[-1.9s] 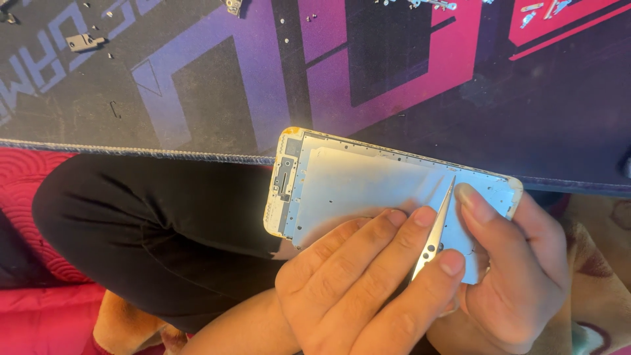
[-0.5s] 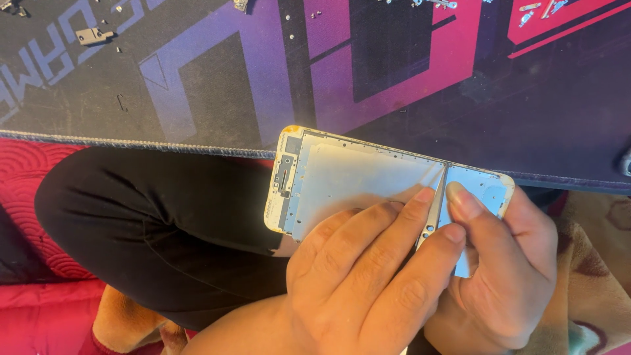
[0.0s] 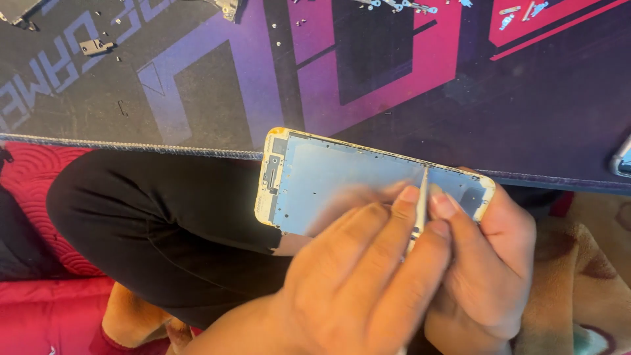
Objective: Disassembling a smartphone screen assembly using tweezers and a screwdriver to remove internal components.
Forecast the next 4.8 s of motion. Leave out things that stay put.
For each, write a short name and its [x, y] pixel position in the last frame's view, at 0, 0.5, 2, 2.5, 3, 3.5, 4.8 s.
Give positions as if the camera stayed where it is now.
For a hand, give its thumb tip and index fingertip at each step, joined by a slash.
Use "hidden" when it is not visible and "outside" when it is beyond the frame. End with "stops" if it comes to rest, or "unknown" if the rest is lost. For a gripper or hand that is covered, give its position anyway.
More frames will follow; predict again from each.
white smartphone screen assembly: [373, 195] [364, 189] [384, 225] [398, 218] [411, 260] [410, 322] [438, 259]
silver tweezers: [415, 235] [393, 262] hidden hidden [289, 333] outside [348, 271]
left hand: [424, 205]/[433, 214] [428, 218]/[430, 204] [394, 221]/[428, 218] [414, 222]/[427, 229] [350, 296]/[295, 222] outside/[355, 308] [404, 270]/[392, 222]
right hand: [436, 195]/[427, 198] [431, 186]/[418, 207] [428, 233]/[395, 221] [428, 240]/[427, 251] [471, 264]/[462, 227] [454, 317]/[457, 294] outside

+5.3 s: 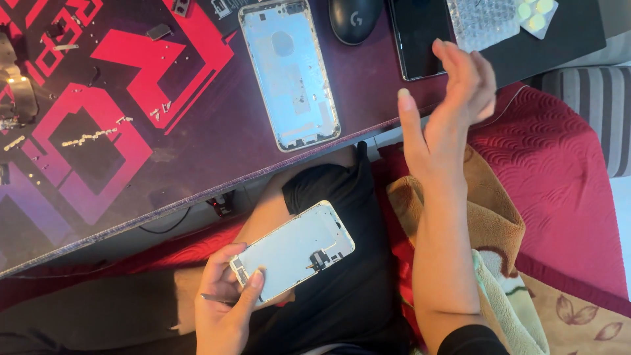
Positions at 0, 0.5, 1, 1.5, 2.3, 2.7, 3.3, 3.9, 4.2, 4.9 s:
white smartphone screen assembly: [293, 253] [287, 252] [313, 279] [302, 323] [284, 325] [287, 327] [288, 313] [270, 313] [274, 308] [267, 303]
silver tweezers: [219, 300] [215, 304] [260, 351] outside outside outside outside outside outside outside
left hand: [264, 279]/[247, 251] [261, 277]/[241, 252] [295, 321]/[250, 285] [258, 346]/[221, 347] [250, 354]/[224, 334] [279, 354]/[226, 340] [243, 353]/[208, 342] [256, 341]/[217, 334] [257, 338]/[216, 329] [260, 336]/[215, 323]
right hand: [411, 93]/[457, 50] [440, 176]/[417, 165] [342, 268]/[341, 228] [349, 312]/[350, 273] [344, 316]/[323, 275] [331, 314]/[310, 280] [350, 306]/[346, 262] [309, 307]/[300, 337] [324, 313]/[326, 306] [309, 316]/[313, 290]

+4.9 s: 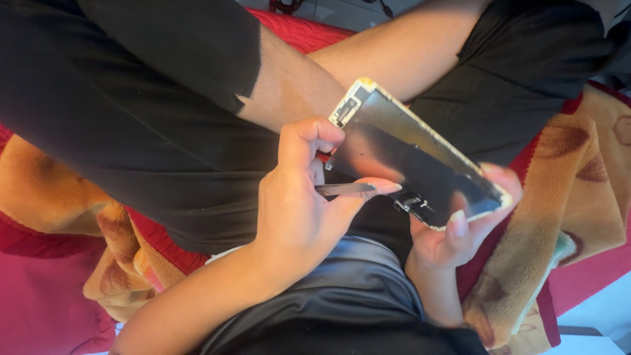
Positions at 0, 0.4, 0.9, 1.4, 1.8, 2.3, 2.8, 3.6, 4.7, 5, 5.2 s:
white smartphone screen assembly: [414, 158] [402, 151] [407, 158] [390, 189] [391, 205] [395, 221] [397, 219] [385, 218] [342, 218] [313, 224] [353, 159]
silver tweezers: [335, 189] [338, 190] [342, 193] [320, 202] [330, 215] [321, 235] [357, 276] [382, 266] [264, 311] [184, 331] hidden
left hand: [388, 192]/[332, 139] [379, 163]/[337, 111] [384, 165]/[341, 116] [369, 173]/[341, 139] [374, 196]/[345, 165] [372, 217]/[334, 200] [402, 274]/[412, 258] [428, 241]/[435, 230] [321, 214]/[343, 212] [340, 240]/[294, 213] unknown
right hand: [459, 207]/[477, 179] [443, 198]/[466, 147] [433, 206]/[468, 157] [439, 232]/[445, 179] [450, 228]/[441, 202] [444, 234]/[443, 216] [453, 248]/[444, 228] [433, 247]/[431, 224] [408, 259]/[396, 238] [391, 251]/[379, 205] [476, 185]/[430, 141]

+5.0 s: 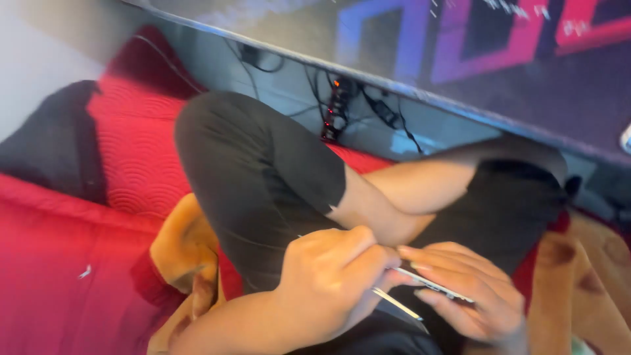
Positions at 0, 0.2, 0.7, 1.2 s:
white smartphone screen assembly: [389, 270] [410, 240] [494, 181] [454, 142]
silver tweezers: [370, 288] [372, 250] [255, 15] outside
dark green precision screwdriver: hidden hidden [254, 22] [278, 106]
left hand: [414, 269]/[388, 260] [407, 242]/[382, 229] unknown
right hand: [427, 295]/[420, 266] [473, 262]/[446, 235] [518, 173]/[504, 162] [507, 156]/[482, 130]

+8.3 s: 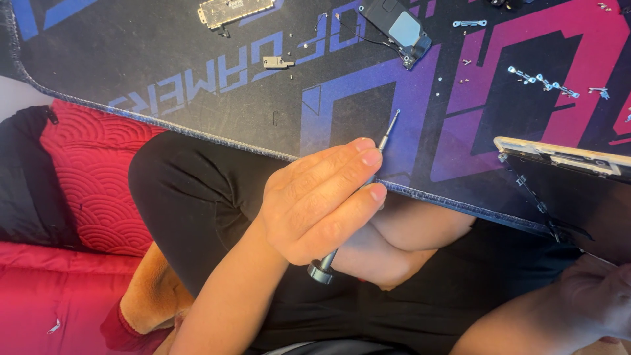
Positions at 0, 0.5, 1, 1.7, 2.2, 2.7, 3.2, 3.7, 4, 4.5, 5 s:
white smartphone screen assembly: hidden hidden [578, 185] [559, 223] [555, 227] [555, 222] [563, 228] [565, 230] [562, 234] [561, 233] [578, 237]
dark green precision screwdriver: [355, 202] [353, 201] [343, 214] outside outside outside outside outside outside outside outside
left hand: [363, 189]/[375, 188] [359, 193]/[373, 187] [370, 201]/[368, 198] unknown

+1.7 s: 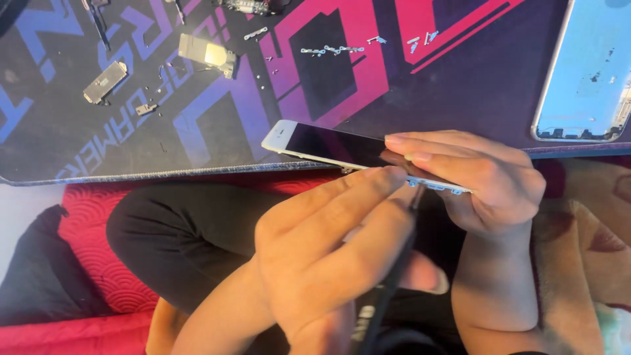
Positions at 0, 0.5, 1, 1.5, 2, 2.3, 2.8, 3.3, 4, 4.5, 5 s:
dark green precision screwdriver: [385, 281] [326, 269] [314, 251] [355, 264] [369, 261] [371, 264] [378, 265] [397, 262] [495, 345] [440, 320] [461, 324]
left hand: [329, 335]/[410, 212] [395, 261]/[370, 195] [389, 239]/[374, 171] [389, 281]/[374, 215] [408, 279]/[385, 204] [404, 283]/[383, 215] [410, 282]/[386, 227] [427, 279]/[400, 220] unknown
right hand: [423, 165]/[415, 161] [409, 185]/[412, 160] [396, 171]/[409, 173] [409, 186]/[398, 177] [409, 180]/[399, 169] [420, 195]/[405, 170] [417, 199]/[403, 167] [419, 190]/[403, 167] [412, 175]/[404, 169] [421, 181]/[408, 172] [418, 221]/[408, 170]

